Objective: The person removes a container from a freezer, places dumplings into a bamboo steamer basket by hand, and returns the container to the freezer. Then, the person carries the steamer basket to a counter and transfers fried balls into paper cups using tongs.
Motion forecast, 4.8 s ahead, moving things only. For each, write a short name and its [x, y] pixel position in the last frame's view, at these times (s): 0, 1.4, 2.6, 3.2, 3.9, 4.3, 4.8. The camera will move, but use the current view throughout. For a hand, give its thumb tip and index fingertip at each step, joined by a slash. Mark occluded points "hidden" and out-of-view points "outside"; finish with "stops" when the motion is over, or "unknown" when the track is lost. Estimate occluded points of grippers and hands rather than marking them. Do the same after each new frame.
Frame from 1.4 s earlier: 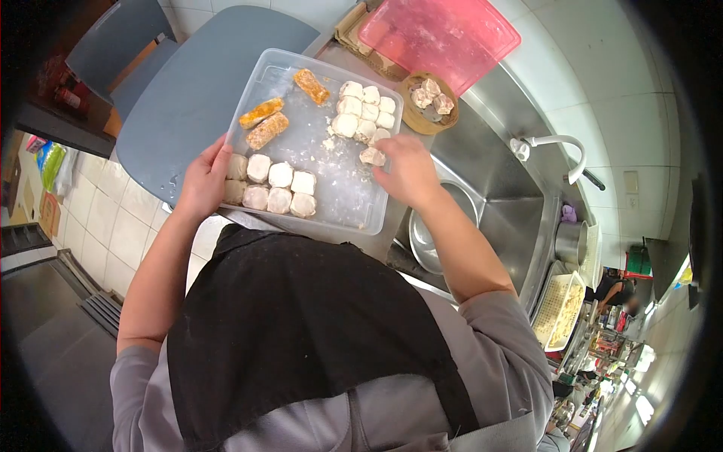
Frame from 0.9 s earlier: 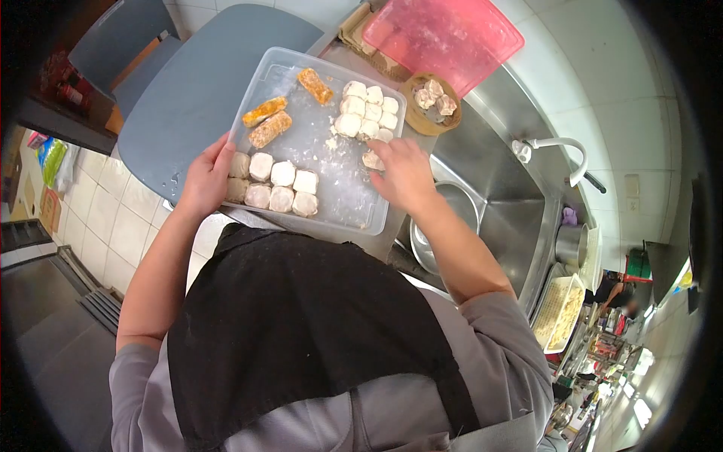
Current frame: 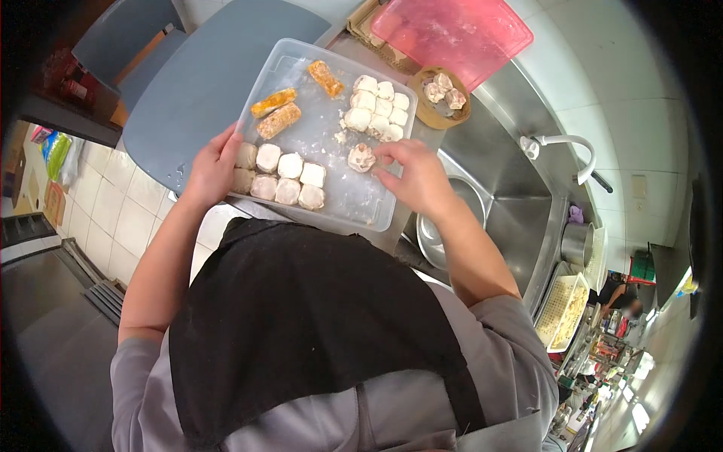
pork dumpling: [361, 158] [357, 166] [357, 165] [357, 165] [402, 131] [454, 105] [447, 106]
right hand: [378, 180]/[378, 152] [362, 182]/[355, 157] [356, 182]/[349, 153] [352, 165]/[352, 153] [403, 138]/[400, 119] [455, 109]/[456, 98] [450, 108]/[455, 101]

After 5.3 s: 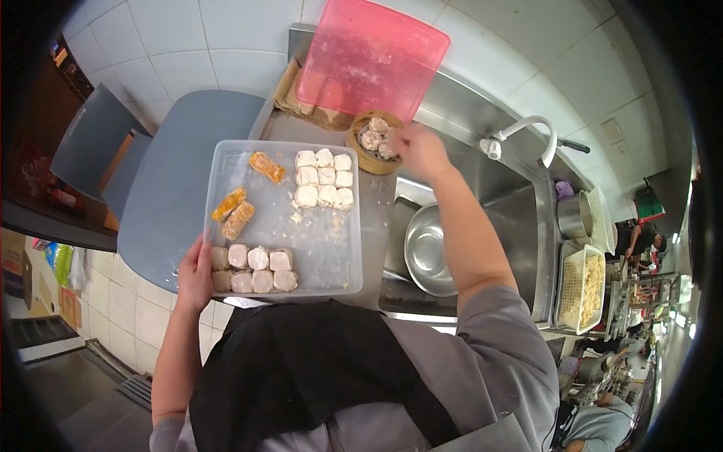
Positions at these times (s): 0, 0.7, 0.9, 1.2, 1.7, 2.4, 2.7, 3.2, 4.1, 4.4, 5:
clear square food container: [285, 219] [282, 217] [279, 219] [276, 241] [271, 234] [275, 230] [279, 223] [275, 223] [260, 231] [251, 227] [245, 247]
pink plastic lid: [373, 61] [372, 58] [392, 23] [347, 95] [289, 209] [284, 213] [286, 211] [281, 214] [269, 224] [261, 219] [248, 234]
left hand: [206, 243]/[211, 233] [208, 244]/[209, 233] [206, 245]/[208, 235] [206, 244]/[208, 231] [196, 233]/[204, 221] [207, 238]/[209, 226] [203, 228]/[205, 228] [220, 133]/[225, 145] [191, 154]/[201, 162] [175, 207]/[185, 217] [175, 268]/[191, 284]
right hand: [398, 139]/[398, 138] [437, 67]/[428, 64] [460, 36]/[451, 35] [447, 96]/[437, 99] [366, 193]/[361, 194] [357, 204]/[361, 205] [360, 208]/[357, 204] [350, 213]/[351, 206] [311, 131]/[304, 152] [320, 135]/[312, 154] [312, 234]/[307, 240]

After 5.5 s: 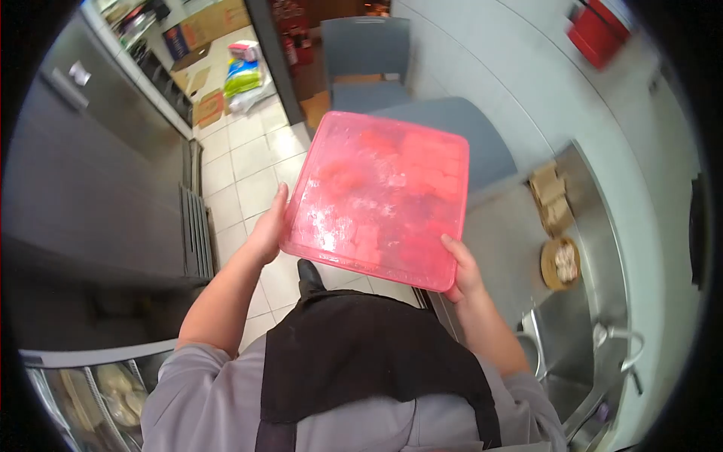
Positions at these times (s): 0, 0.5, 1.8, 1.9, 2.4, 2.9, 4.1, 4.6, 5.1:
clear square food container: [378, 203] [295, 135] [207, 67] [209, 62] [244, 34] [252, 33] [137, 48] [133, 44] [123, 42]
pink plastic lid: [380, 198] [291, 131] [204, 63] [206, 58] [243, 28] [250, 28] [135, 44] [132, 40] [122, 38]
steel freezer door: [141, 96] [141, 96] [103, 95] [106, 91] [139, 38] [138, 7] stops
translucent rectangular lidded container: hidden hidden hidden hidden hidden [111, 1] [40, 102] [50, 97] [96, 88]
left hand: [279, 185]/[312, 208] [182, 203]/[200, 215] [68, 92]/[66, 104] [67, 95]/[68, 105] [148, 14]/[132, 22] [185, 18]/[162, 23] [35, 124]/[38, 127] [40, 108]/[37, 115] [78, 128]/[78, 135]
right hand: [446, 236]/[429, 225] [342, 130]/[334, 134] [233, 50]/[233, 58] [233, 50]/[234, 57] [275, 30]/[272, 36] [289, 22]/[277, 31] [168, 27]/[162, 40] [159, 28]/[152, 40] [145, 31]/[137, 40]

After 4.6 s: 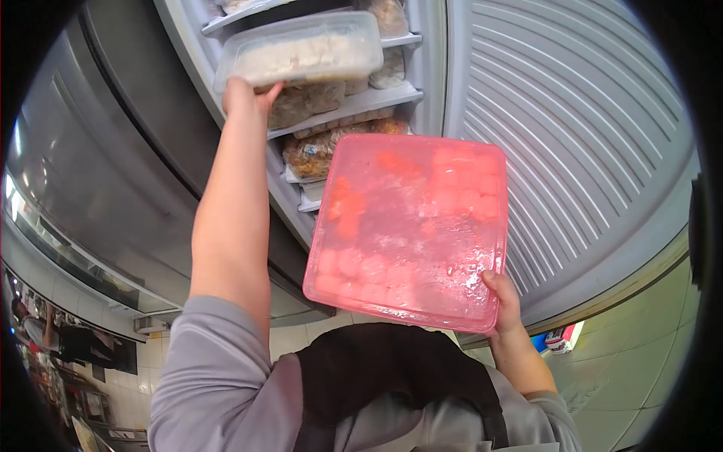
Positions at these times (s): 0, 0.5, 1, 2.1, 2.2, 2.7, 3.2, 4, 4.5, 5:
clear square food container: [410, 232] [405, 197] [346, 112] [260, 31] [261, 26] [272, 23] [276, 23] [276, 23] hidden hidden
pink plastic lid: [410, 228] [402, 191] [340, 108] [257, 19] [258, 15] [280, 7] [273, 12] [273, 12] hidden hidden
translucent rectangular lidded container: [299, 53] [294, 191] [303, 249] [285, 236] [287, 233] [306, 211] [296, 183] [326, 92] [306, 32] [296, 31]
left hand: [240, 68]/[248, 64] [233, 197]/[249, 186] [241, 236]/[262, 231] [249, 233]/[262, 228] [248, 231]/[262, 228] [244, 220]/[257, 214] [219, 194]/[234, 185] [245, 117]/[271, 118] [241, 59]/[251, 67] [255, 62]/[266, 71]
right hand: [489, 272]/[470, 250] [473, 233]/[461, 211] [443, 138]/[434, 124] [298, 20]/[312, 19] [300, 21]/[310, 16] [285, 28]/[281, 20] [361, 58]/[357, 55] [422, 87]/[406, 80] [372, 9]/[373, 14] [366, 11]/[372, 6]

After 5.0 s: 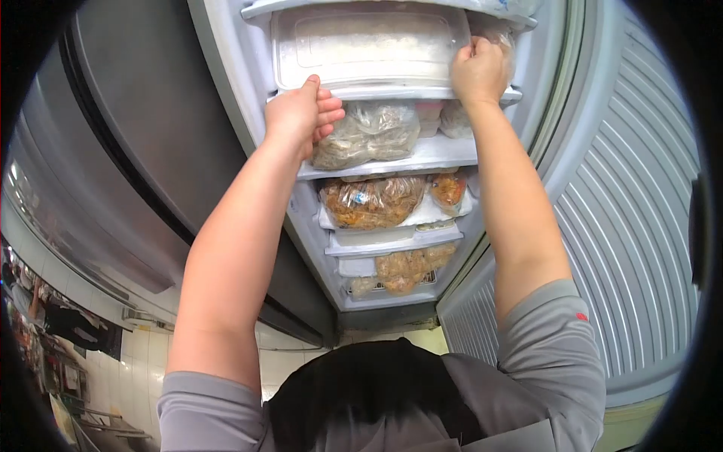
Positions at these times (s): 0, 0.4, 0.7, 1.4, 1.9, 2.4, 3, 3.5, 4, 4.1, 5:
steel freezer door: [610, 232] [610, 232] [610, 232] [597, 283] [581, 285] [509, 332] hidden hidden hidden hidden hidden
left hand: [315, 80]/[326, 95] [309, 89]/[328, 109] [345, 267]/[351, 276] [300, 357]/[298, 356] outside outside outside outside unknown
right hand: [468, 47]/[473, 43] [477, 78]/[489, 63] [443, 290]/[447, 281] [511, 427]/[519, 425] [487, 422]/[491, 415] [405, 425]/[412, 410] [313, 380]/[316, 372] [205, 368]/[207, 364] [131, 369]/[132, 366] [127, 374]/[129, 370] [123, 349]/[128, 350]

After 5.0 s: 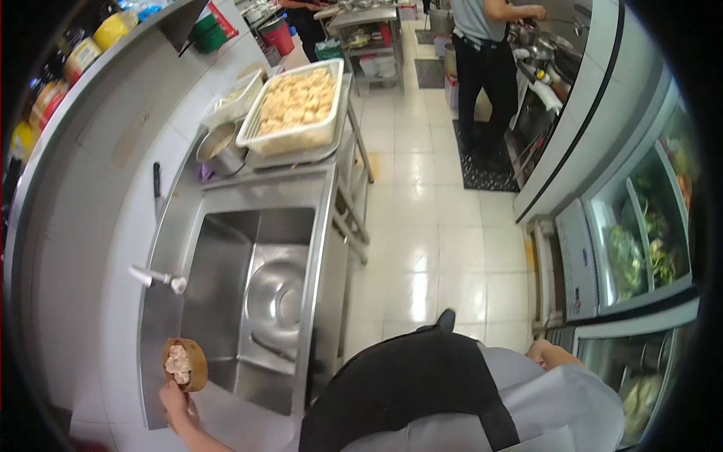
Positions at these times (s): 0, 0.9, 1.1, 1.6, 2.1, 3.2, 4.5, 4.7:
bamboo steamer basket: [184, 365] [278, 53] [300, 37] [317, 27] [307, 29] [265, 33] [242, 39] [247, 34]
left hand: [171, 379]/[179, 385] [260, 46]/[267, 53] [286, 28]/[290, 34] [305, 20]/[308, 25] [297, 25]/[299, 28] [258, 32]/[259, 33] [237, 39]/[237, 41] [242, 33]/[242, 34]
right hand: [535, 365]/[529, 358] [525, 203]/[527, 202] [517, 179]/[521, 184] [432, 80]/[433, 81] [397, 45]/[400, 48] [310, 29]/[310, 31] [275, 36]/[277, 37] [281, 33]/[283, 34]

